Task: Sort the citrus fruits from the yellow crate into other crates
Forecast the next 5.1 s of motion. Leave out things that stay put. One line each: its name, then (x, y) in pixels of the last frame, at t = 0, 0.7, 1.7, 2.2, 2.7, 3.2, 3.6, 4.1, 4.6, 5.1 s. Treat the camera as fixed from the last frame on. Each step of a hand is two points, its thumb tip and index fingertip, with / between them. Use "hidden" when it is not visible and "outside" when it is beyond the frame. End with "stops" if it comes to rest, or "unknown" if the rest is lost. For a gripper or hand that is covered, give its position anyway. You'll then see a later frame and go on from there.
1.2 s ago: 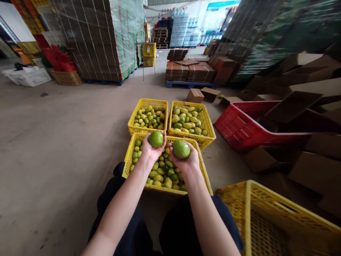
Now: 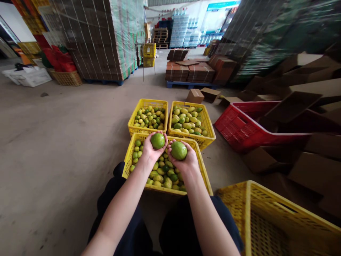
right hand: (179, 142)/(175, 139) (179, 139)/(177, 139) (180, 140)/(176, 138) (178, 140)/(175, 139) (179, 142)/(174, 139) (180, 140)/(177, 138) (179, 142)/(176, 139) (177, 139)/(176, 139) (180, 138)/(177, 139) (184, 136)/(177, 138)

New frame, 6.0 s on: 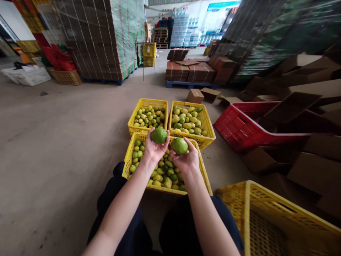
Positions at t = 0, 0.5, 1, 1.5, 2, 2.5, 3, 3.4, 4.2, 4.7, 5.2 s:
green citrus fruit: (159, 135) (159, 135) (158, 136) (157, 137) (157, 137) (157, 138) (159, 140) (161, 137) (162, 138) (171, 165) (156, 153)
large green citrus fruit: (179, 146) (179, 146) (179, 146) (179, 147) (179, 147) (179, 148) (184, 147) (181, 143) (186, 146) (200, 147) (227, 152)
right hand: (183, 139)/(180, 139) (183, 138)/(183, 139) (183, 139)/(181, 140) (183, 140)/(181, 140) (183, 140)/(181, 140) (183, 140)/(181, 140) (186, 138)/(179, 137) (187, 139)/(180, 133) (192, 140)/(184, 133) (207, 142)/(202, 136) (236, 149)/(228, 140)

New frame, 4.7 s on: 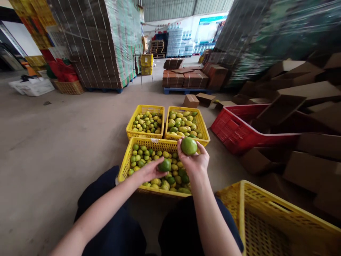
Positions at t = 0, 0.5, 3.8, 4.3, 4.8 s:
green citrus fruit: (165, 166) (151, 155) hidden hidden hidden
large green citrus fruit: (189, 146) (212, 150) hidden hidden hidden
dark green citrus fruit: hidden hidden (180, 165) (183, 163) (197, 163)
left hand: (163, 159)/(166, 163) (151, 148)/(152, 154) (144, 182)/(141, 179) unknown
right hand: (194, 142)/(190, 137) (219, 147)/(213, 140) (178, 157)/(177, 155) (181, 153)/(181, 155) (195, 154)/(194, 156)

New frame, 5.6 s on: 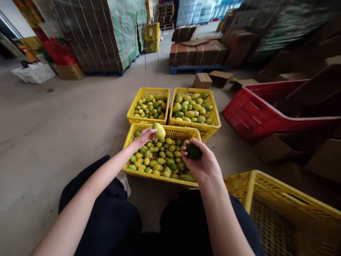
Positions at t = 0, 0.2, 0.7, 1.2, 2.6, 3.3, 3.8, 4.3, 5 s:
dark green citrus fruit: (194, 151) (189, 149) (172, 146) (169, 146) (172, 154) (172, 143) (166, 137) (173, 145) (164, 153)
yellow citrus fruit: (159, 131) (148, 125) (142, 134) (155, 133) (146, 133) (147, 135) (142, 134) (141, 142) (134, 146)
left hand: (156, 129)/(157, 132) (143, 119)/(155, 122) (140, 122)/(146, 123) (152, 121)/(160, 122) (144, 121)/(147, 124) (147, 126)/(152, 124) (138, 125)/(142, 124) (139, 132)/(142, 134) (134, 135)/(139, 136)
right hand: (191, 139)/(193, 141) (187, 136)/(189, 138) (173, 136)/(169, 136) (169, 138)/(167, 137) (172, 143)/(173, 146) (178, 131)/(173, 135) (167, 132)/(165, 130) (174, 135)/(173, 136) (165, 143)/(164, 145)

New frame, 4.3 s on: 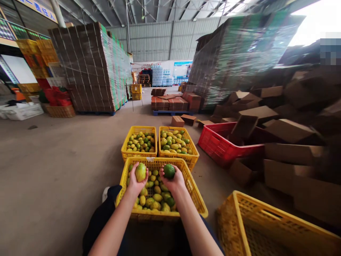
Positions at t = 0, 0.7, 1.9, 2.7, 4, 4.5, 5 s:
dark green citrus fruit: (169, 171) (162, 180) (161, 169) (167, 168) (165, 170) (160, 168) (156, 166)
yellow citrus fruit: (141, 172) (136, 176) (149, 168) (156, 170) (150, 167) (154, 169) (158, 168)
left hand: (139, 163)/(141, 164) (135, 166)/(140, 166) (144, 160)/(151, 160) (155, 161)/(158, 166) (150, 158)/(155, 160) (153, 160)/(158, 159) (154, 162)/(158, 161)
right hand: (168, 163)/(168, 164) (162, 171)/(161, 173) (160, 161)/(160, 166) (168, 160)/(165, 164) (165, 160)/(162, 165) unknown

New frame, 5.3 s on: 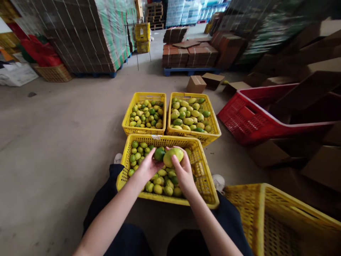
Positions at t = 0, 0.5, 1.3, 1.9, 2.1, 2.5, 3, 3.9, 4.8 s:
dark green citrus fruit: (159, 154) (158, 149) (162, 150) (157, 146) (155, 150) (154, 151) (155, 154) (154, 154) (152, 152)
yellow citrus fruit: (173, 157) (179, 155) (176, 155) (174, 161) (176, 164) (173, 164) (174, 162) stops
left hand: (155, 148)/(161, 150) (165, 154)/(158, 142) (163, 150)/(161, 142) (155, 144)/(158, 144) (151, 144)/(159, 147) (155, 144)/(155, 148) (152, 148)/(161, 150) (151, 148)/(159, 149) (148, 146)/(154, 147)
right hand: (172, 156)/(173, 148) (170, 157)/(179, 145) (173, 156)/(174, 147) (176, 153)/(171, 152) (178, 151)/(174, 154) (172, 153)/(171, 155) (175, 151)/(170, 153) (174, 153)/(169, 155) (171, 154)/(171, 155)

